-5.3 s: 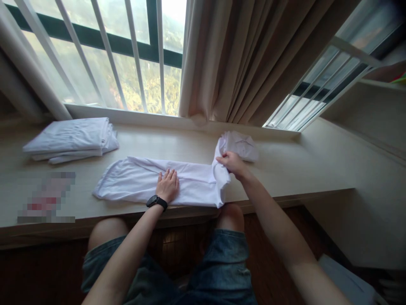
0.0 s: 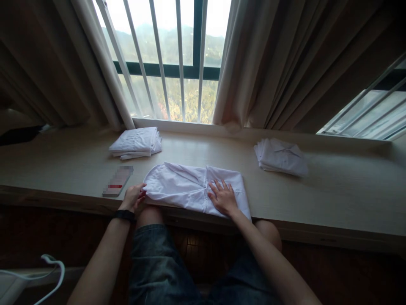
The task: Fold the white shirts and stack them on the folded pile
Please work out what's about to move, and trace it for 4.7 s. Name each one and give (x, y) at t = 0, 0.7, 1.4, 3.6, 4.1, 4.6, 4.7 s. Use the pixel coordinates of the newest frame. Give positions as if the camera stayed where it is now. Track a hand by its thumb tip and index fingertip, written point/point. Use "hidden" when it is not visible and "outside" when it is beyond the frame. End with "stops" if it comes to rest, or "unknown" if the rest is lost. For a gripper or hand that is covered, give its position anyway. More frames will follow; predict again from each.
white collared shirt: (193, 189) (194, 189) (193, 189) (226, 192) stops
left hand: (146, 185)/(144, 186) (146, 189)/(139, 190) (149, 193)/(142, 188) (211, 214)/(215, 198) stops
right hand: (209, 194)/(209, 184) (200, 182)/(204, 175) (206, 175)/(207, 168) unknown

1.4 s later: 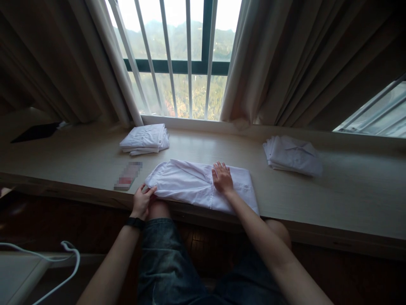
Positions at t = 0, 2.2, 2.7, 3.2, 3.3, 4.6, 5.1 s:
white collared shirt: (200, 185) (233, 188) (236, 189) (234, 189) (235, 190) (234, 187) (236, 190)
left hand: (157, 187)/(151, 182) (218, 210)/(223, 195) (217, 209)/(224, 196) (217, 210)/(224, 197) (217, 210)/(224, 197) (217, 209)/(223, 196) (214, 201)/(206, 193)

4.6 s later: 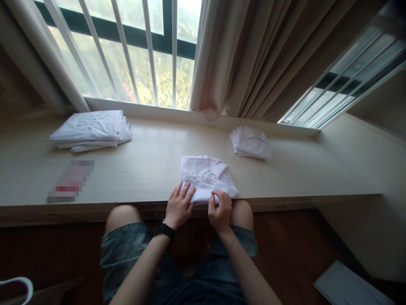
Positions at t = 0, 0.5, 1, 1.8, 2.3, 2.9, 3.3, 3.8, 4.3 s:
white collared shirt: (207, 178) (213, 182) (207, 186) (193, 182) (190, 182) (191, 179) (191, 178) (191, 180) (191, 182)
left hand: (192, 202)/(197, 188) (189, 194)/(180, 187) (204, 208)/(195, 198) (186, 176)/(188, 167) (174, 175)/(181, 169) (190, 176)/(188, 166) (190, 177)/(188, 166) (183, 178)/(182, 168) (183, 193)/(183, 181)
right hand: (210, 194)/(208, 189) (217, 199)/(219, 198) (212, 189)/(219, 184) (207, 180)/(206, 168) (203, 175)/(198, 170) (193, 175)/(194, 165) (192, 176)/(194, 166) (193, 181)/(194, 170) (199, 193)/(198, 181)

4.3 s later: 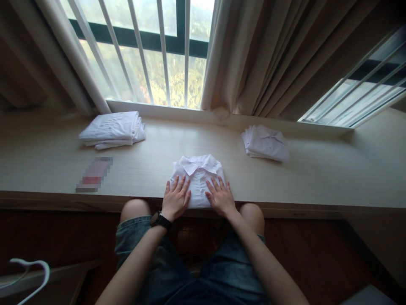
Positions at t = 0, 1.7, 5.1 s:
white collared shirt: (198, 181) (206, 209) (272, 132)
left hand: (191, 192)/(191, 180) outside/(184, 283) unknown
right hand: (207, 193)/(206, 181) (230, 185)/(230, 179) (262, 147)/(257, 145)

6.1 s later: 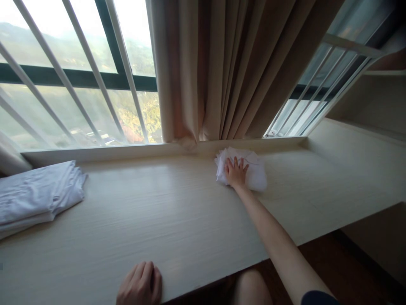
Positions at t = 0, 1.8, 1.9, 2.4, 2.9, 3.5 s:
white collared shirt: (37, 191) outside outside (28, 141) hidden hidden
left hand: (155, 270)/(154, 278) (13, 210)/outside outside unknown
right hand: (226, 167)/(228, 160) (202, 218)/(201, 208) (202, 218)/(202, 208) (203, 219)/(201, 209) (161, 296)/(159, 243) unknown

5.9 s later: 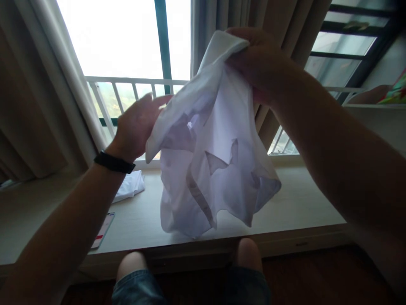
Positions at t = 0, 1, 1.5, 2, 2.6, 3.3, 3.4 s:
white collared shirt: (213, 144) (202, 180) (196, 191) (192, 197) (189, 204) (186, 210) (185, 211)
left hand: (157, 105)/(170, 105) (139, 118)/(120, 111) (162, 129)/(155, 130) unknown

